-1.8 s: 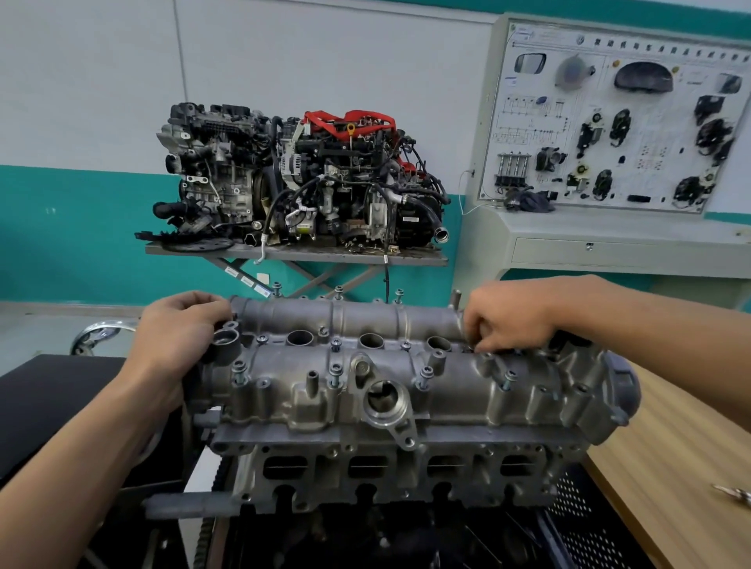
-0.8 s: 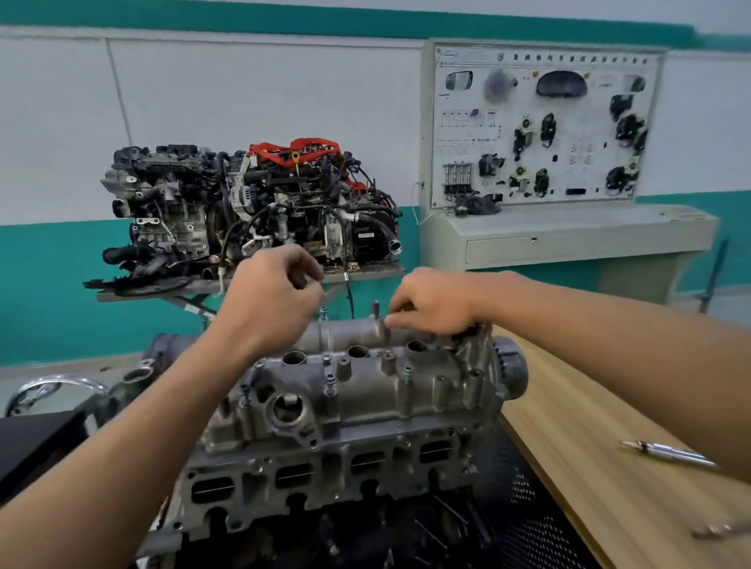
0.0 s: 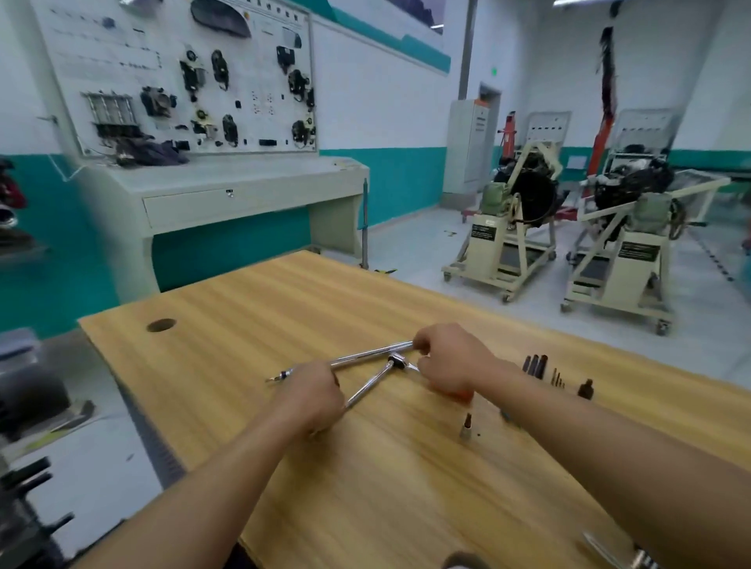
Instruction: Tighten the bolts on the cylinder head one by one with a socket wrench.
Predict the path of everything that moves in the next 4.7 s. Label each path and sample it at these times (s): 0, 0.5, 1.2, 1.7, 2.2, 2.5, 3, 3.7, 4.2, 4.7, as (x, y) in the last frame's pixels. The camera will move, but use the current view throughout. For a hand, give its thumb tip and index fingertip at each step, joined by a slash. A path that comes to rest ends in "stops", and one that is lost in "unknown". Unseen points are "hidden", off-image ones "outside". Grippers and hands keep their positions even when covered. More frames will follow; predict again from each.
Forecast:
chrome socket extension bar with bit: (361, 392) (380, 374) (298, 338) outside outside outside outside outside outside outside
left hand: (329, 394)/(332, 398) (373, 372)/(367, 377) (300, 295)/(303, 303) outside outside outside outside outside outside outside
right hand: (421, 358)/(413, 356) (399, 360)/(404, 363) (354, 330)/(349, 335) outside outside outside outside outside outside outside

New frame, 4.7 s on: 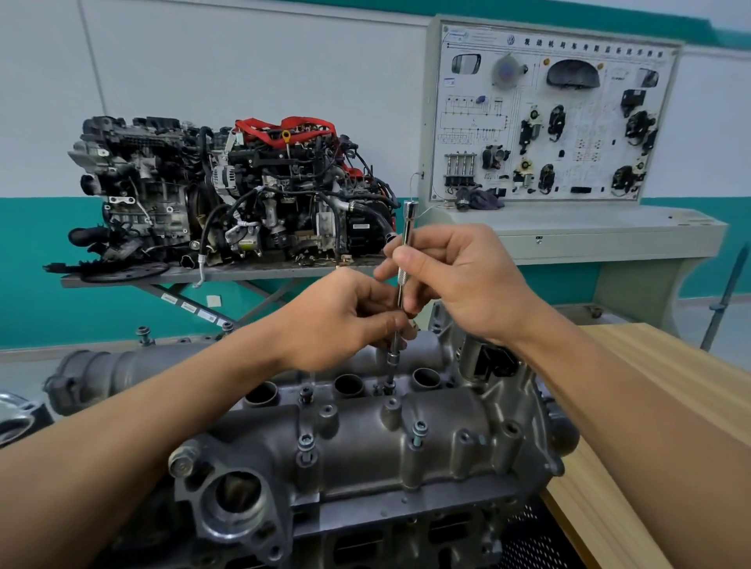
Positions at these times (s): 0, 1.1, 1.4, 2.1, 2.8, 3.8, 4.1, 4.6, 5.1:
right hand: (395, 254)/(386, 263) (387, 245)/(398, 260) (395, 255)/(390, 267) (400, 258)/(393, 270) (394, 265)/(387, 274) (390, 271)/(396, 278) (378, 264)/(399, 273) (395, 273)/(389, 280) (390, 264)/(395, 271)

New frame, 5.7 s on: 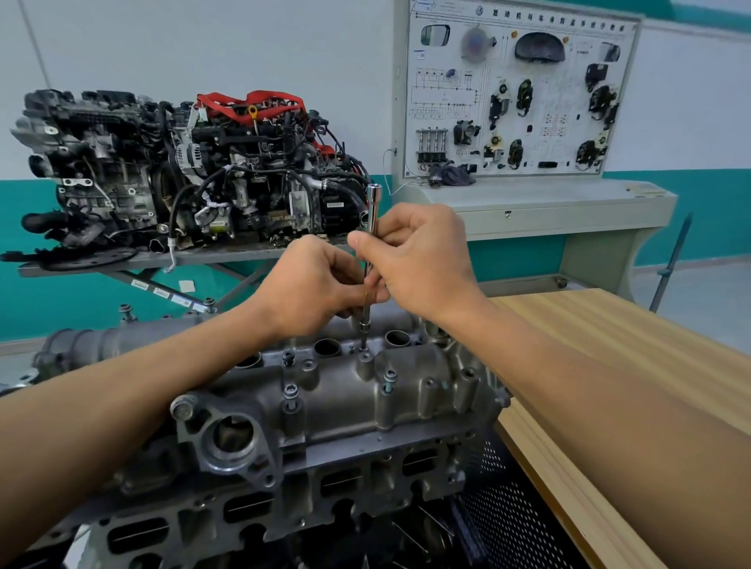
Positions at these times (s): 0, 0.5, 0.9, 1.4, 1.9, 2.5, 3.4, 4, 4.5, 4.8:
chrome socket extension bar with bit: (368, 266) (369, 266) (366, 267) (368, 267) (373, 268) (370, 267) (288, 259) (279, 267) stops
left hand: (392, 290)/(369, 296) (369, 292)/(381, 290) (380, 289)/(372, 295) (372, 295)/(381, 292) (381, 295)/(372, 308) (385, 301)/(369, 310) (310, 283)/(281, 304) (300, 289)/(280, 313) (290, 284)/(297, 290) (302, 281)/(299, 287)
right hand: (355, 235)/(370, 251) (366, 233)/(360, 241) (350, 229)/(366, 242) (363, 243)/(354, 257) (352, 229)/(387, 261) (360, 242)/(364, 260) (279, 226)/(274, 242) (275, 236)/(266, 246) (264, 238)/(273, 244) (272, 246)/(270, 247)

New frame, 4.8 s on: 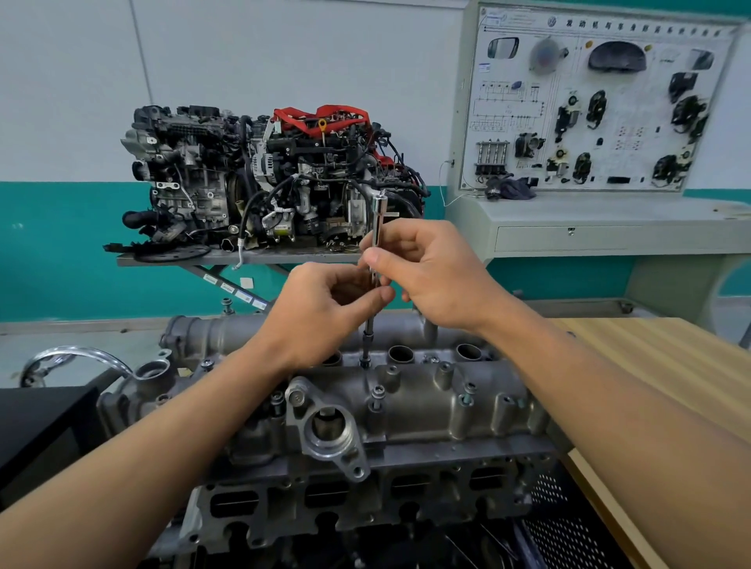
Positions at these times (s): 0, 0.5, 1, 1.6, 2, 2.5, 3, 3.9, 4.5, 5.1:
chrome socket extension bar with bit: (373, 278) (372, 279) (368, 280) (365, 284) (359, 284) (364, 283) (365, 285) (285, 271) stops
left hand: (388, 289)/(384, 295) (386, 283)/(386, 293) (380, 285)/(382, 300) (382, 282)/(376, 295) (369, 287)/(378, 289) (373, 291)/(372, 293) (364, 295)/(377, 292) (305, 285)/(279, 290) (298, 287)/(282, 283) (286, 284)/(302, 279)
right hand: (365, 255)/(364, 257) (366, 245)/(367, 260) (360, 251)/(363, 259) (351, 251)/(369, 255) (352, 254)/(346, 260) (353, 249)/(353, 252) (347, 239)/(370, 259) (280, 229)/(290, 250) (277, 226)/(271, 247) (277, 239)/(265, 242)

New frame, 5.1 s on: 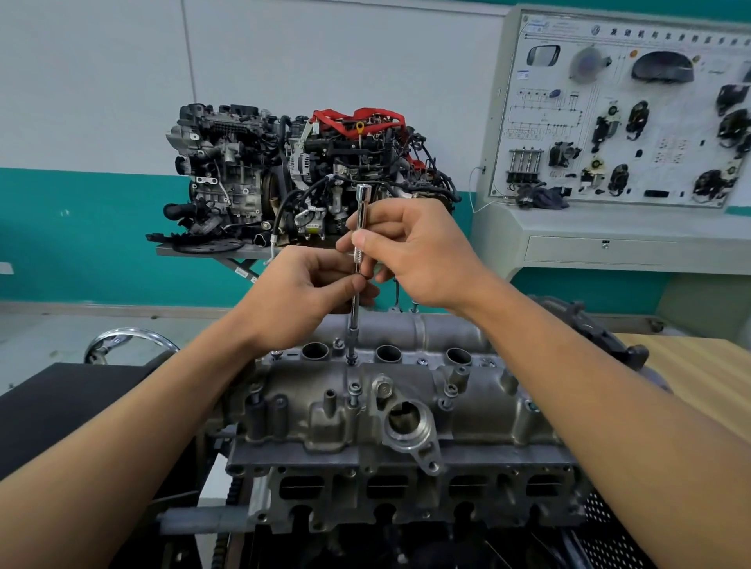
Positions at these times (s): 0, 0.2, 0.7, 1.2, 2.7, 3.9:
left hand: (359, 281)/(375, 277) (369, 285)/(371, 279) (375, 285)/(367, 284) (362, 276)/(374, 289) (376, 292)/(363, 290) (372, 297)/(365, 293)
right hand: (357, 238)/(348, 240) (358, 235)/(353, 239) (343, 237)/(354, 240) (354, 236)/(344, 246) (335, 247)/(364, 257) (335, 250)/(369, 267)

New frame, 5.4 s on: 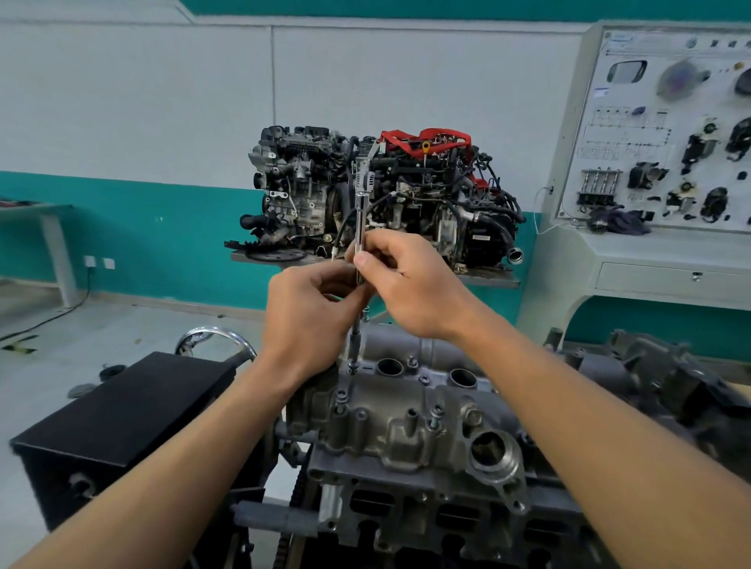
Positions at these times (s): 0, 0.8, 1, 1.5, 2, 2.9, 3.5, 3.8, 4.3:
chrome socket extension bar with bit: (358, 278) (356, 283) (356, 284) (373, 286) (367, 287) (358, 287) stops
left hand: (373, 282)/(377, 278) (373, 287)/(376, 276) (372, 291)/(373, 281) (375, 300)/(366, 297) (370, 299)/(379, 296) (370, 294)/(362, 292) (360, 294)/(373, 297) (373, 297)/(364, 300) (369, 299)/(388, 287)
right hand: (359, 253)/(358, 272) (349, 257)/(353, 268) (342, 262)/(363, 268) (348, 261)/(372, 282) (353, 262)/(360, 266) (346, 272)/(364, 272) (356, 261)/(352, 263) (349, 269)/(371, 274) (349, 264)/(356, 296)

